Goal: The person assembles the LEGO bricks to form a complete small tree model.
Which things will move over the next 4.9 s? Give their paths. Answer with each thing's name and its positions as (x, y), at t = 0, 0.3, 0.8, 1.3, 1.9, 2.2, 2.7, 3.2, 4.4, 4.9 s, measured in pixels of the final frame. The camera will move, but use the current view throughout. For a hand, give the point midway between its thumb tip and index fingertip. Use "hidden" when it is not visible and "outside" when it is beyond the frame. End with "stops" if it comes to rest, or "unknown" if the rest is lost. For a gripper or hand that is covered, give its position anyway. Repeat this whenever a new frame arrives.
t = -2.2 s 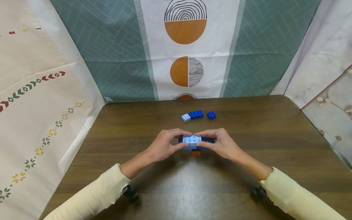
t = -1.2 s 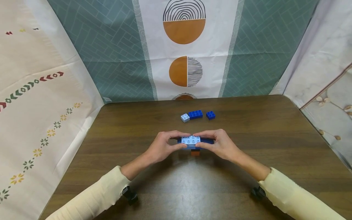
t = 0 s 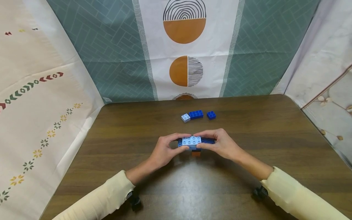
small dark blue square brick: (211, 115) (211, 115) (211, 115) (211, 115) (210, 116) (209, 117) (210, 119) (209, 126) (206, 140) (206, 141)
right hand: (194, 142) (198, 128) (208, 109) (209, 111) (209, 114) (208, 114) (209, 117) (208, 125) (204, 139) (203, 140)

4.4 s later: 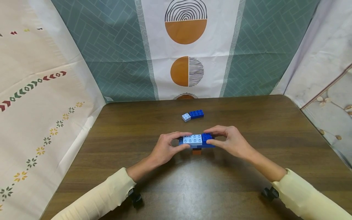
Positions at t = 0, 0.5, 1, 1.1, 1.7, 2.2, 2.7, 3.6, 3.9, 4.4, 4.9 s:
long dark blue brick: (196, 114) (196, 114) (196, 114) (196, 114) (196, 114) (196, 114) (196, 114) (196, 113) (195, 112) (194, 117) (197, 129)
left hand: (189, 140) (189, 141) (190, 140) (190, 141) (189, 140) (187, 114) (190, 111) (191, 111) (190, 110) (188, 116) (190, 128)

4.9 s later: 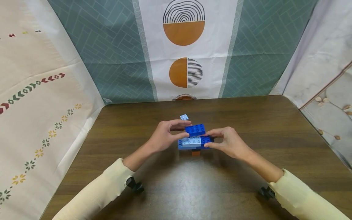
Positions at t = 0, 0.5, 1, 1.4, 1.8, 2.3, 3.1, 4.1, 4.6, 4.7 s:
long dark blue brick: (195, 130) (195, 135) (195, 137) stops
left hand: (189, 130) (189, 135) (189, 137) (189, 138) (190, 138) (190, 138) (180, 113) (183, 116) stops

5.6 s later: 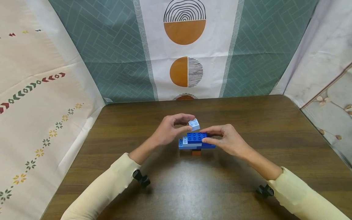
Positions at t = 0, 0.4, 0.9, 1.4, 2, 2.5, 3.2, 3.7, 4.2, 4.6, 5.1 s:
LEGO tree model with orange trunk: (196, 146) (196, 146) (196, 146) (196, 146) (196, 146) (196, 146) (196, 146) (196, 146) (196, 145) (196, 144) (194, 138)
long light blue brick: (191, 144) (191, 144) (191, 144) (191, 144) (191, 144) (191, 144) (191, 144) (191, 144) (191, 144) (190, 141) (189, 133)
small dark blue square brick: (206, 144) (206, 144) (206, 144) (206, 144) (206, 144) (206, 144) (206, 144) (206, 144) (208, 141) (207, 139) (204, 133)
long dark blue brick: (197, 137) (197, 137) (197, 137) (197, 137) (197, 137) (197, 137) (197, 137) (197, 137) (197, 140) (196, 136) (194, 128)
small light blue square brick: (194, 125) (196, 130) (197, 134) (197, 134) (197, 134) (197, 135) (197, 134) (197, 134) (197, 134) (196, 129) (194, 122)
left hand: (192, 124) (194, 129) (195, 133) (195, 134) (195, 135) (194, 135) (185, 134) (180, 141) (179, 143) (178, 142) (176, 137)
right hand: (200, 137) (201, 136) (201, 136) (201, 137) (200, 134) (199, 136) (210, 136) (213, 144) (212, 143) (211, 141) (209, 136)

